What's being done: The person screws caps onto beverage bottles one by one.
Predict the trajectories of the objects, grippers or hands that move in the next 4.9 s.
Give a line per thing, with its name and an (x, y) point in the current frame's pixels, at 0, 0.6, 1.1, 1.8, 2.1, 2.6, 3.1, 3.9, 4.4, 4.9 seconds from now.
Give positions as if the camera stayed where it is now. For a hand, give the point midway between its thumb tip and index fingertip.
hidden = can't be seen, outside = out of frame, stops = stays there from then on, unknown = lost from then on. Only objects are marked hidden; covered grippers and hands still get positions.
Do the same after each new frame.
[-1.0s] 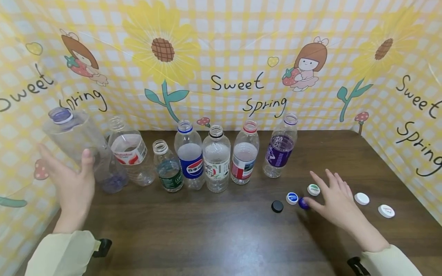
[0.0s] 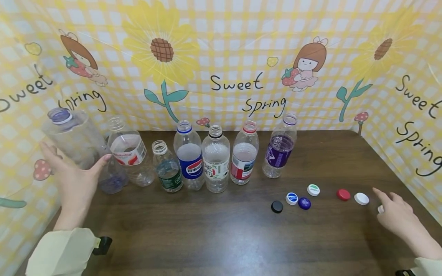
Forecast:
large purple-tinted bottle: (87, 150) (87, 150) (86, 150) (79, 157) (69, 159) (82, 162) (176, 185) (246, 198) stops
white cap with red logo: (381, 209) hidden hidden (375, 203) (367, 195) (346, 180) (326, 163) (285, 144) (264, 155) (251, 162)
left hand: (74, 147) (74, 147) (78, 147) (77, 154) (67, 159) (87, 164) (172, 189) (235, 197) stops

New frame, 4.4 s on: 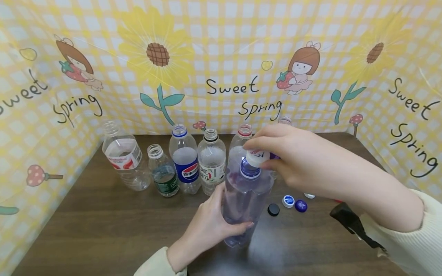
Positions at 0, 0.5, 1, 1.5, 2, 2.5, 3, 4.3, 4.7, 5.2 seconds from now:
white cap with red logo: (256, 156) (245, 165) stops
right hand: (247, 158) (238, 165) (236, 164) (235, 164) (232, 164) (236, 164) (234, 164) (232, 165) (236, 165) (240, 170)

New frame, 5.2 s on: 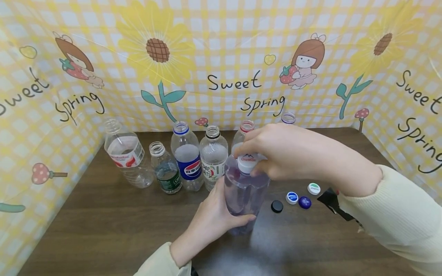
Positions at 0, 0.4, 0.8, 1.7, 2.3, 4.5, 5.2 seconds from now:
large purple-tinted bottle: (245, 193) (245, 193) (245, 193) (246, 192) (234, 193) (72, 180) (76, 165)
white cap with red logo: (247, 161) (248, 160) (248, 159) (248, 160) (236, 160) (20, 144) (40, 131)
left hand: (234, 194) (234, 194) (234, 194) (235, 193) (224, 192) (65, 179) (70, 162)
right hand: (242, 169) (237, 165) (237, 165) (255, 145) (318, 135) (350, 194) (352, 194)

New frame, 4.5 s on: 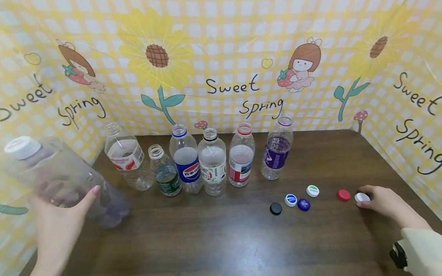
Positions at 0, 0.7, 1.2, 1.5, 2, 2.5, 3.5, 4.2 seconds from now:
large purple-tinted bottle: (73, 182) (77, 168) (81, 164) stops
white cap with red logo: (23, 147) (42, 134) (48, 130) stops
plain white cap: (362, 198) (363, 198) (363, 197) (363, 198) (364, 198) (366, 196) (347, 179) (338, 179)
left hand: (66, 181) (71, 165) (74, 164) (73, 163) (49, 161) (82, 149) (99, 149) (112, 149)

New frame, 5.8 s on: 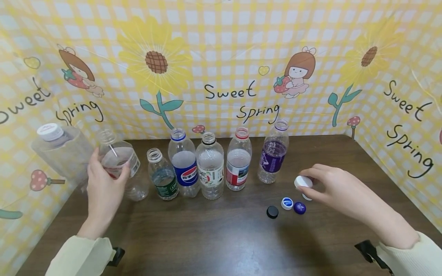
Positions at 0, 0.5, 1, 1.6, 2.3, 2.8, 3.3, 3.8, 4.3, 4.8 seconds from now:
clear bottle with red and white label: (122, 164) (123, 175) (136, 182) (177, 191) (216, 206) (225, 207) (228, 205) stops
plain white cap: (303, 182) (294, 182) (289, 181) (271, 176) (261, 172) (244, 171) (237, 177) (235, 174) (231, 174) (231, 174)
left hand: (106, 155) (104, 166) (118, 173) (161, 181) (204, 196) (214, 199) (217, 197) stops
right hand: (290, 183) (281, 183) (276, 182) (258, 178) (248, 174) (231, 172) (226, 178) (224, 175) (220, 174) (219, 174)

